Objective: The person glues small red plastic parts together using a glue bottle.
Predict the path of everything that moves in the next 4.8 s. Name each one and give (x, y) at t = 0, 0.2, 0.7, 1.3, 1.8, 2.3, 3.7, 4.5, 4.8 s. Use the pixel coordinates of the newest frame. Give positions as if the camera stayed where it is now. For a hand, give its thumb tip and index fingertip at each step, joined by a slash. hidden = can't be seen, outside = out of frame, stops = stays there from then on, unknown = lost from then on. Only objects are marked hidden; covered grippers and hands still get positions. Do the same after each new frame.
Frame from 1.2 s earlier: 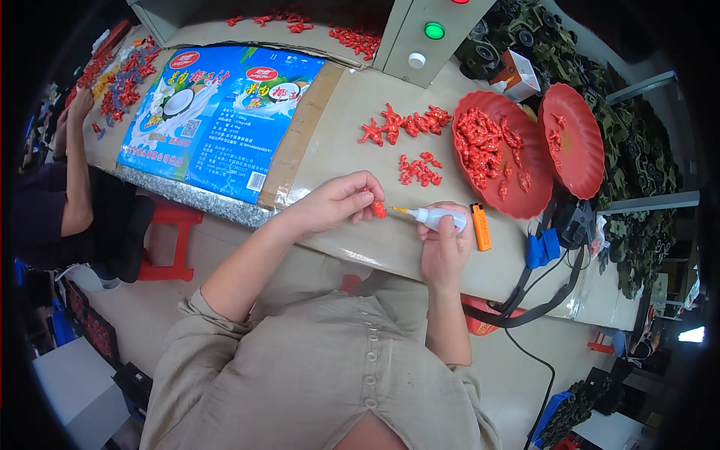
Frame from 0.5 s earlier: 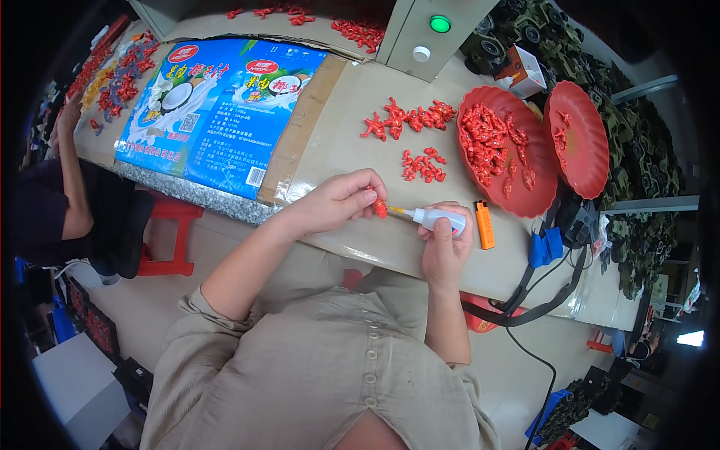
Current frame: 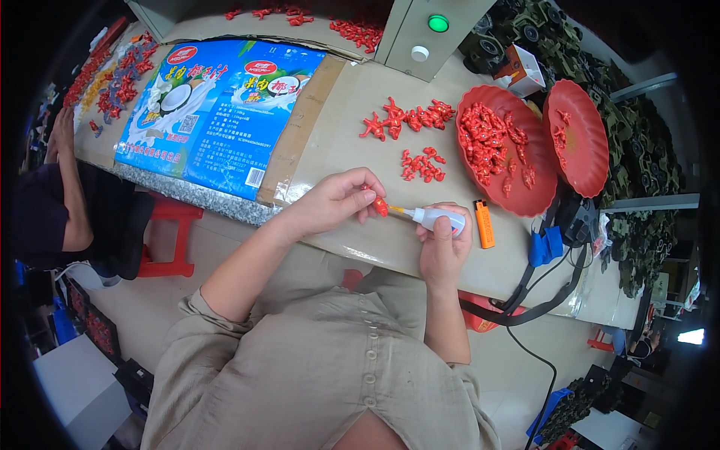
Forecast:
white glue bottle with yellow nozzle: (438, 219) (440, 219) (437, 219) (437, 227) (430, 229) (432, 228) (467, 204) (440, 239) (437, 241)
small red plastic figure: (379, 206) (382, 204) (381, 203) (382, 194) (382, 195) (381, 195) (396, 219) (397, 227) (396, 228)
left hand: (376, 198)/(382, 200) (375, 197)/(382, 197) (375, 198)/(380, 196) (377, 208)/(377, 195) (376, 211)/(375, 199) (377, 210)/(374, 200) (388, 216)/(397, 213) (391, 224)/(402, 221) (390, 224)/(400, 222)
right hand: (443, 219)/(442, 211) (449, 219)/(446, 212) (445, 219)/(442, 212) (451, 231)/(445, 223) (440, 231)/(440, 222) (441, 230)/(441, 222) (442, 198)/(446, 194) (419, 234)/(416, 237) (415, 235)/(411, 239)

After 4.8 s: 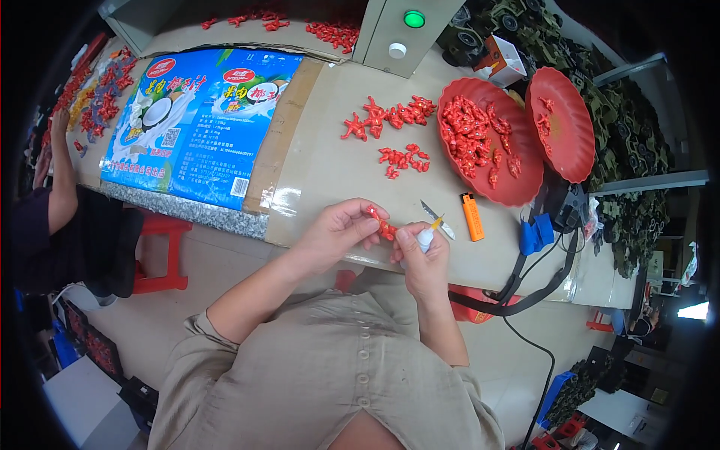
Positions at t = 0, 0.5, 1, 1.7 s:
white glue bottle with yellow nozzle: (425, 237) (423, 236) (420, 243) (419, 250)
right hand: (403, 232)/(400, 237) (398, 231)/(398, 230) (396, 238)/(397, 231) (395, 246)/(396, 240)

